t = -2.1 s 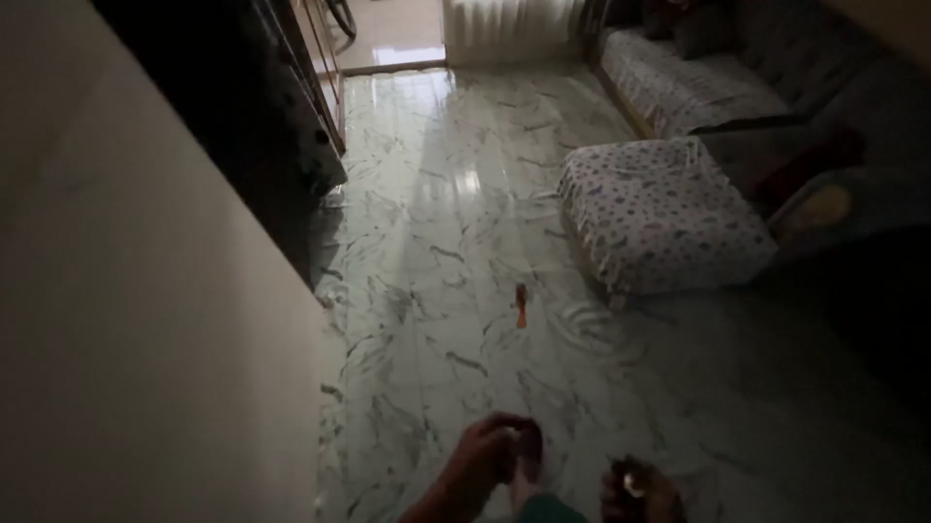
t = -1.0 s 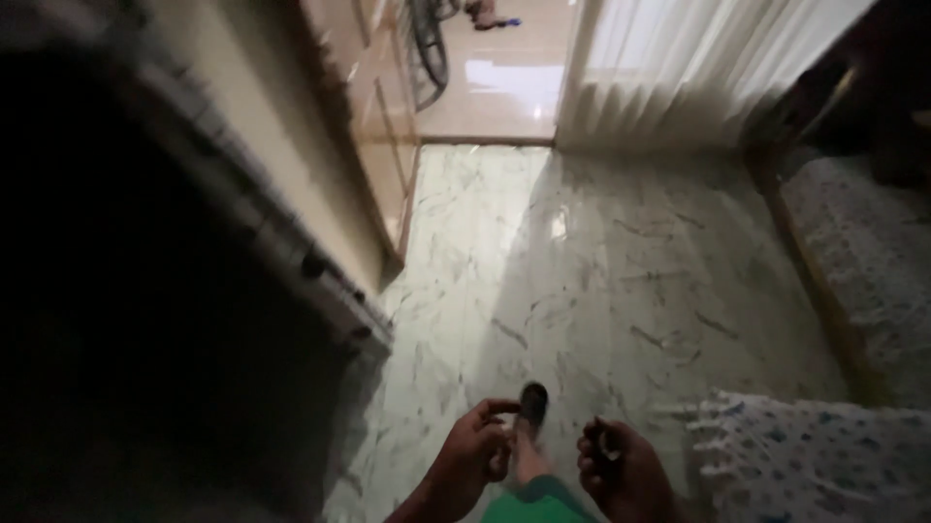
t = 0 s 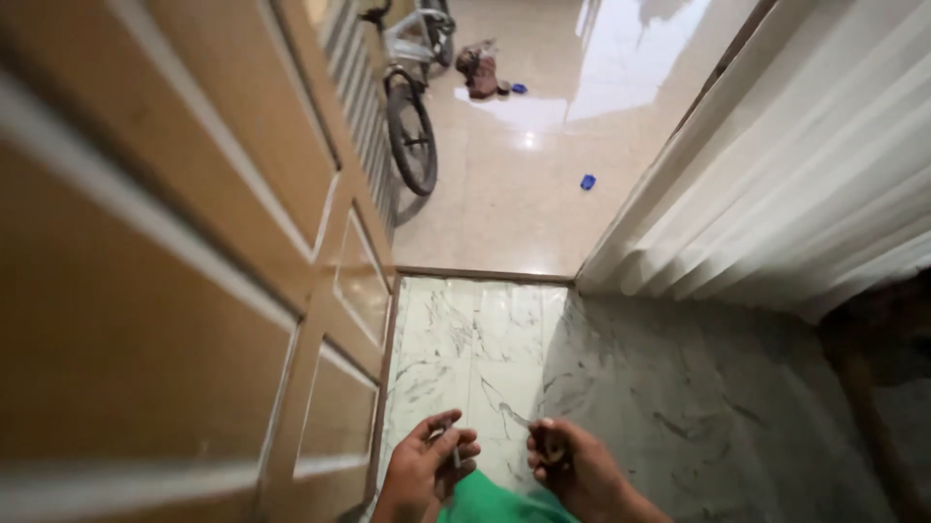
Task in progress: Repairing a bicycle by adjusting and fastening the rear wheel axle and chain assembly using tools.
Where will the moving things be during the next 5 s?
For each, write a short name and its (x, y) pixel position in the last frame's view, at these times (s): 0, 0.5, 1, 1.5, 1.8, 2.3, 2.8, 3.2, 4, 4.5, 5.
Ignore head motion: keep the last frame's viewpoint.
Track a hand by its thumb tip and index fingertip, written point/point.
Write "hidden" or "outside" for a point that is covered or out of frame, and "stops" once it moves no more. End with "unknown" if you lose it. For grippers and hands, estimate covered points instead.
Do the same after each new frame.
cylindrical metal sleeve bolt: (452, 442) (486, 230) (490, 117) outside outside outside outside hidden hidden hidden hidden
handful of nuts, washers and small metal parts: (551, 446) (567, 145) outside outside outside outside outside hidden hidden hidden hidden
left hand: (452, 433)/(456, 417) (499, 187)/(500, 188) (499, 78)/(501, 80) outside outside outside outside outside (594, 117)/(598, 122) unknown
right hand: (547, 420)/(534, 431) (564, 164)/(557, 172) (536, 25)/(531, 32) outside outside outside outside outside (504, 36)/(510, 36) (491, 64)/(494, 64) (472, 42)/(476, 42)

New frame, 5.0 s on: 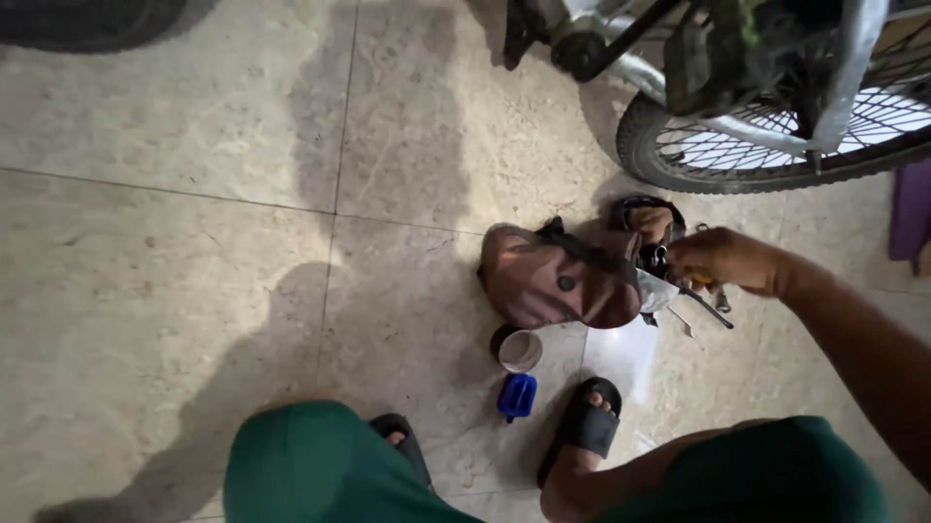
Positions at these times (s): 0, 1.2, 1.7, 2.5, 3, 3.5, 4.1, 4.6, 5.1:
right hand: (673, 255)/(672, 271) (525, 200)/(515, 168) (556, 200)/(546, 178) (685, 225)/(682, 215) (838, 192)/(850, 183) (822, 182)/(835, 171) (801, 167)/(840, 169) (808, 166)/(840, 167) (808, 160)/(838, 164)

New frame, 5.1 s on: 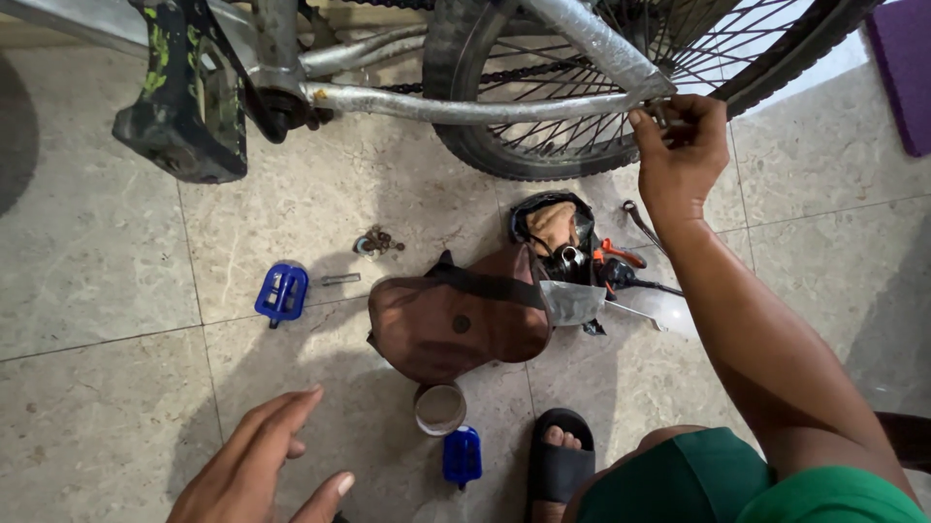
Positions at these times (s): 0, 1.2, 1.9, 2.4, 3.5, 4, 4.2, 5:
left hand: (341, 481)/(314, 389) (346, 518)/(329, 426) (349, 510)/(337, 417) (346, 520)/(332, 425) (337, 501)/(318, 414) (333, 508)/(317, 417) (332, 509)/(319, 415) (400, 407)/(381, 334)
right hand: (636, 115)/(671, 107) (398, 266)/(389, 238) (414, 244)/(403, 233) (403, 254)/(398, 243) (649, 132)/(667, 124) (649, 133)/(669, 126) (658, 147)/(670, 140) (414, 381)/(395, 357)

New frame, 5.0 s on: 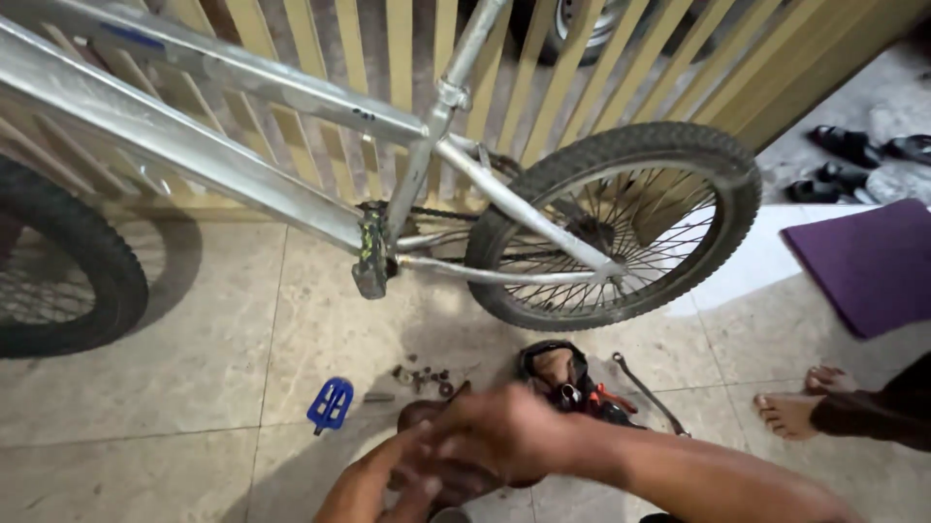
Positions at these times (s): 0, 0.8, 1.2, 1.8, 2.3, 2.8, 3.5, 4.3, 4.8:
small axle nut: hidden (407, 458) (405, 450) (645, 299) (626, 292) (626, 293) (629, 290) (442, 458) (441, 459)
left hand: (429, 487)/(421, 424) (395, 466)/(401, 464) (406, 456)/(409, 456) (342, 458)/(353, 427) (347, 457)/(352, 432) (348, 463)/(353, 435) (351, 471)/(354, 445) (423, 507)/(422, 448) unknown
right hand: (450, 441)/(439, 422) (425, 471)/(416, 444) (415, 467)/(402, 435) (646, 298)/(655, 292) (625, 301)/(633, 295) (623, 297)/(631, 295) (622, 295)/(632, 293) (464, 471)/(470, 464) unknown

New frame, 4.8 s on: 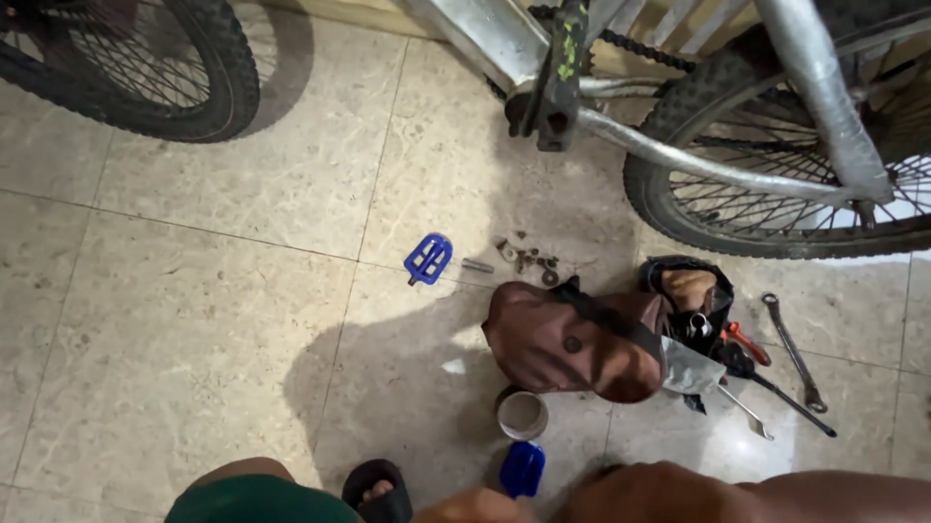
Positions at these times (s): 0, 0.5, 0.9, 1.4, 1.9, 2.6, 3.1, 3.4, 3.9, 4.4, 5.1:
small axle nut: (571, 385) (566, 383) (562, 382) (839, 256) (859, 232) (859, 226) (868, 232) (865, 220) (868, 229) (866, 227) (859, 214)

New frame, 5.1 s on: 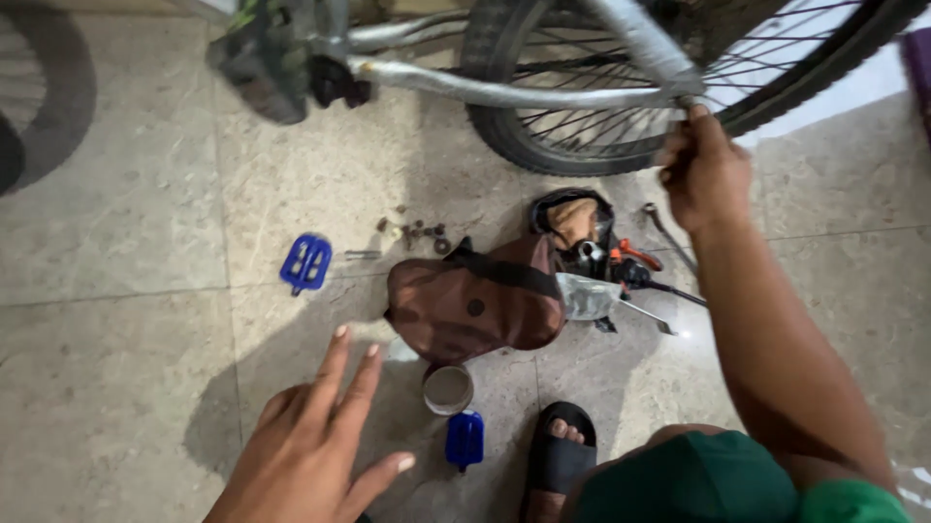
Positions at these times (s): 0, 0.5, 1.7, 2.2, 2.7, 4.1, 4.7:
left hand: (402, 459)/(369, 352) (397, 450)/(362, 340) (479, 313)/(477, 295) (454, 262)/(450, 240) (440, 239)/(443, 232) (635, 134)/(636, 129) (648, 132)/(644, 128)
right hand: (708, 115)/(687, 130) (707, 106)/(702, 119) (516, 269)/(501, 260) (521, 263)/(516, 257) (569, 263)/(566, 254) (768, 104)/(742, 103) (733, 147)/(717, 148)

